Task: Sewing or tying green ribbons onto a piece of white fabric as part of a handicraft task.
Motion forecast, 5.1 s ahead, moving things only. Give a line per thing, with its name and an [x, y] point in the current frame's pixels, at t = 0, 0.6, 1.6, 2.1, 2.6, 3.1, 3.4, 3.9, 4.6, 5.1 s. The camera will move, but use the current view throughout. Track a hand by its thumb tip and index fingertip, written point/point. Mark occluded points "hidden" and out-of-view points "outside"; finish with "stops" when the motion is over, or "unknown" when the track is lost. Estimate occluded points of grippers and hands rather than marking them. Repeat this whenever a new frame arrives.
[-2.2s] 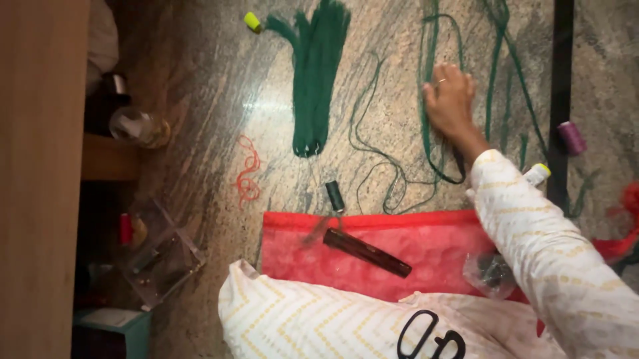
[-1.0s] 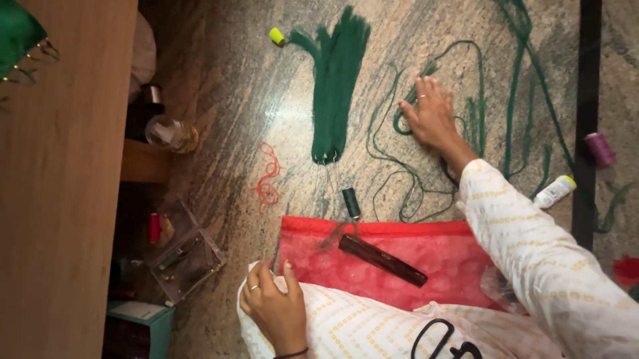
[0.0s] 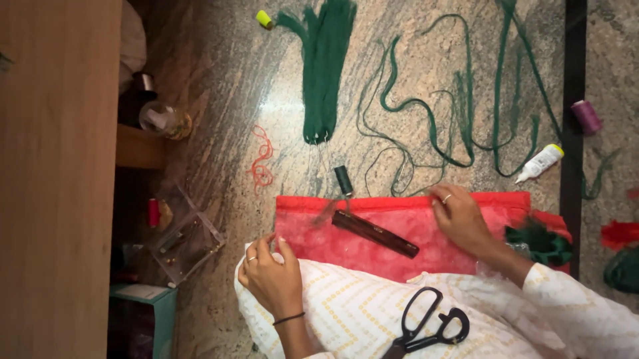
bunch of long loose green threads: [434, 125] [440, 151] [420, 124] [438, 156] [442, 162] [445, 161] [445, 159] [447, 144] [436, 141] [424, 136]
right hand: [434, 201]/[431, 191] [453, 195]/[440, 182] [415, 143]/[407, 115] [459, 171]/[452, 160] [471, 188]/[458, 179] [467, 182]/[462, 176] [463, 174]/[456, 169] [471, 108]/[468, 89] [425, 125]/[418, 116] [405, 86]/[414, 70]

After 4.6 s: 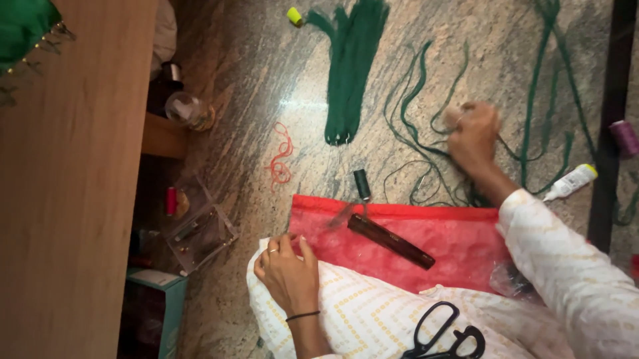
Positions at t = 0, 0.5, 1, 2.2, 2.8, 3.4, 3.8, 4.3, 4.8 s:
bunch of long loose green threads: [464, 145] [450, 138] [465, 141] [472, 133] [468, 112] [462, 127] [450, 126] [447, 126] [458, 126]
right hand: [453, 127]/[446, 117] [435, 84]/[445, 68] [446, 105]/[457, 85] [505, 49]/[548, 37] [442, 85]/[464, 63] [410, 135]/[416, 111] [447, 100]/[440, 88] [444, 84]/[430, 72] [471, 108]/[473, 85]

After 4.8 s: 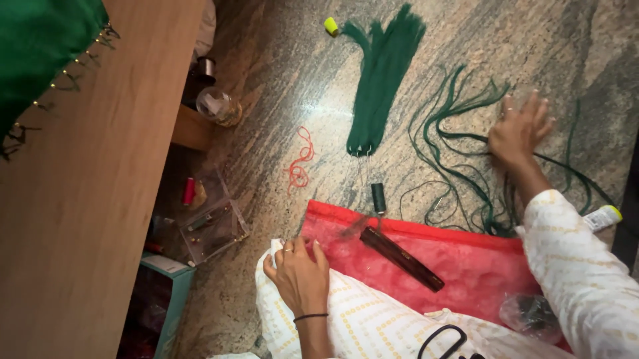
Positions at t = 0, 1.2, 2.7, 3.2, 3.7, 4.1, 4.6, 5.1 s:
bunch of long loose green threads: [484, 140] [478, 142] [450, 134] [398, 154] [320, 186] [296, 346] outside outside
left hand: [314, 243]/[302, 242] [313, 243]/[301, 240] [310, 244]/[299, 242] [327, 247]/[308, 230] [318, 291]/[320, 281] outside/[292, 357] outside outside
right hand: [501, 122]/[506, 99] [460, 123]/[450, 98] [454, 73]/[454, 74] unknown

